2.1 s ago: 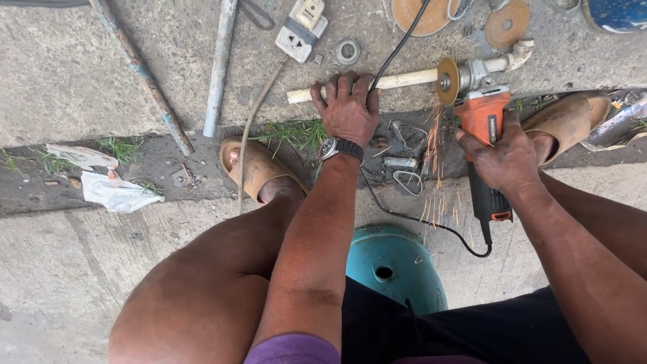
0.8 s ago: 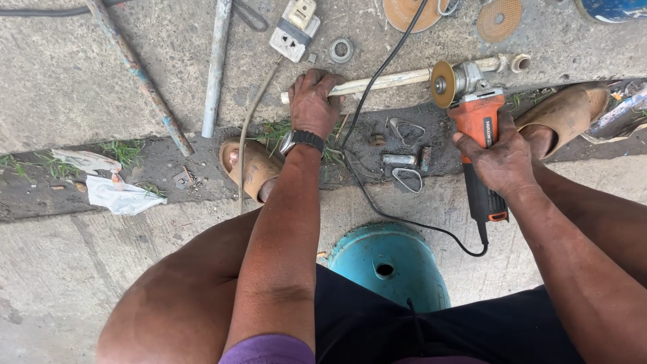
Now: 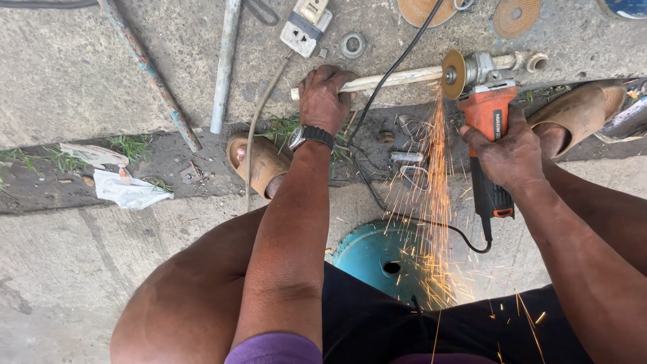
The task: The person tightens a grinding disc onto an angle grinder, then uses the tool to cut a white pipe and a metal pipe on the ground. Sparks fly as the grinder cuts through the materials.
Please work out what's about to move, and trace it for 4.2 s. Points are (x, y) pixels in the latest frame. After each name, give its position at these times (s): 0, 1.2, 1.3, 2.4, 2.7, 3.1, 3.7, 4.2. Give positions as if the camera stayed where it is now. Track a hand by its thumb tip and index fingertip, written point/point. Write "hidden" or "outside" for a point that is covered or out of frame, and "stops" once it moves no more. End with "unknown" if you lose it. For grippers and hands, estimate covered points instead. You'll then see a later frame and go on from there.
orange and black angle grinder: (488, 127) (495, 133) (491, 133) (491, 119) (492, 121) (530, 119) (488, 136) (484, 134)
left hand: (347, 95)/(355, 76) (356, 93)/(353, 78) (355, 95)/(355, 76) (347, 98)/(360, 77) (355, 96)/(358, 78) (354, 88)/(353, 67) (361, 95)/(362, 76) (362, 97)/(363, 77)
right hand: (466, 128)/(493, 122) (473, 134)/(496, 132) (469, 133)/(492, 128) (467, 118)/(491, 115) (467, 121)/(498, 116) (506, 120)/(524, 118) (467, 137)/(490, 123) (461, 134)/(491, 129)

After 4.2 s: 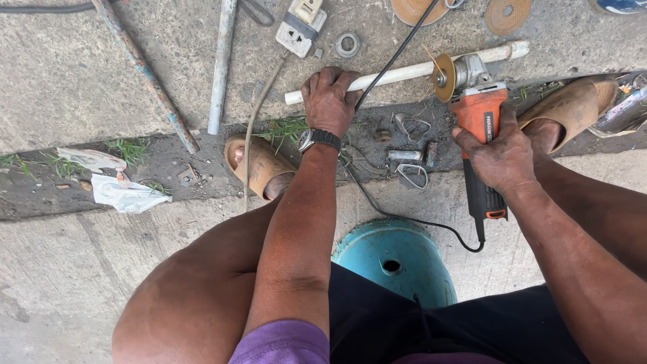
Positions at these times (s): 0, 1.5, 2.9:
orange and black angle grinder: (479, 129) (517, 135) outside
long white pipe: (360, 83) (341, 82) (351, 114)
left hand: (358, 96)/(358, 76) (340, 86)/(319, 93) (466, 229)/(458, 178)
right hand: (457, 130)/(486, 124) (492, 134)/(514, 121) outside

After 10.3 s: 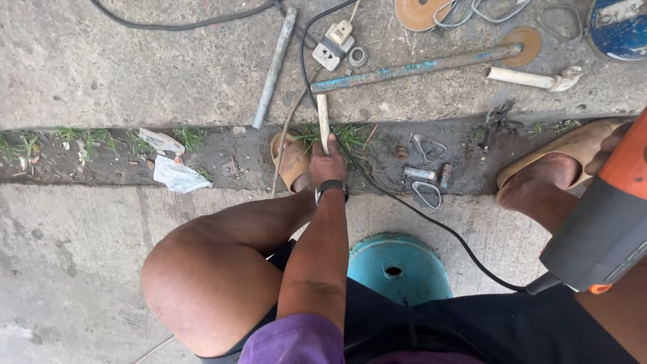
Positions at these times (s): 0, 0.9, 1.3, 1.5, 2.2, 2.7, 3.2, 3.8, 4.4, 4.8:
orange and black angle grinder: hidden hidden outside outside outside outside outside outside outside (597, 118)
long white pipe: (325, 136) (321, 133) (331, 134) (294, 30) (440, 40) (462, 31) (445, 108) (461, 180) (454, 156) (375, 76)
left hand: (331, 136)/(326, 145) (329, 134)/(323, 141) (326, 114)/(326, 108) (300, 85)/(310, 58) outside/(464, 25) (444, 41)/(465, 7) (470, 109)/(456, 110) (513, 184)/(503, 188) (493, 145)/(483, 141) (389, 79)/(386, 68)

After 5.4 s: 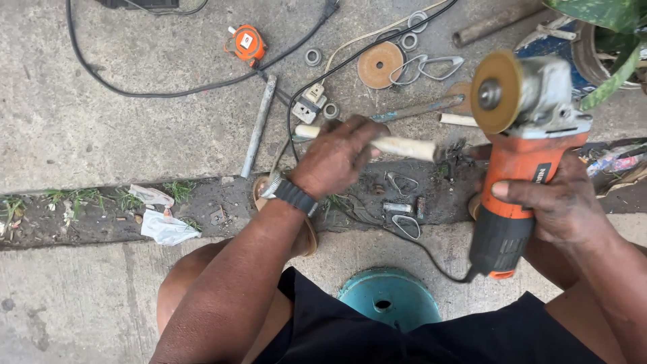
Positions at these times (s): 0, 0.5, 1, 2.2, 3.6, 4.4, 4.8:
orange and black angle grinder: (521, 167) (526, 155) (507, 171) (450, 197) (446, 200) (471, 193) (461, 204)
long white pipe: (366, 142) (421, 152) (399, 112) (299, 81) (304, 81) (275, 72) (286, 76)
left hand: (377, 151)/(388, 133) (422, 162)/(430, 133) (403, 92)/(406, 99) (242, 54)/(265, 48) (249, 54)/(266, 49) (217, 53)/(250, 50) (223, 49)/(255, 46)
right hand: (496, 191)/(491, 153) (530, 184)/(495, 112) (500, 197)/(479, 121) (427, 220)/(467, 178) (425, 228)/(457, 182) (459, 211)/(450, 186) (432, 237)/(435, 201)

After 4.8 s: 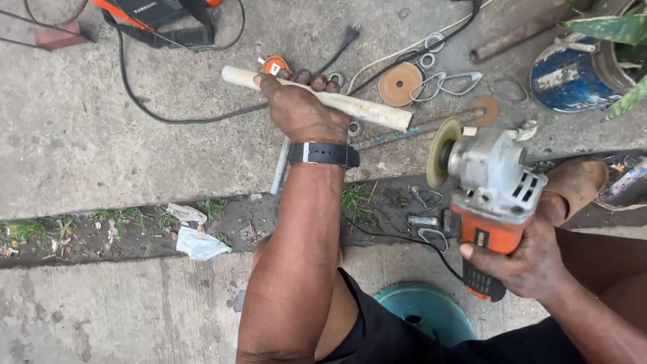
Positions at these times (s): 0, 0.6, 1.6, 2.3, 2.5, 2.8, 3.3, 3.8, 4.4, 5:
orange and black angle grinder: (492, 212) (476, 214) (481, 218) (486, 215) (483, 218) (484, 217) (490, 221) (482, 211) (483, 215) (522, 209)
long white pipe: (317, 98) (332, 99) (341, 99) (340, 98) (341, 98) (343, 97) (328, 98) (335, 97) (349, 102) (338, 95)
left hand: (262, 78)/(290, 74) (272, 74)/(295, 72) (279, 76)/(304, 74) (277, 75)/(302, 73) (276, 75)/(302, 72) (275, 76)/(303, 69) (263, 78)/(300, 80) (274, 72)/(293, 73) (291, 78)/(305, 74) (288, 71)/(303, 68)
right hand: (464, 246)/(465, 211) (452, 253)/(450, 216) (455, 258)/(453, 223) (462, 254)/(458, 218) (459, 258)/(459, 223) (456, 258)/(456, 226) (464, 262)/(462, 225) (458, 251)/(458, 215) (458, 256)/(455, 222) (487, 252)/(495, 208)

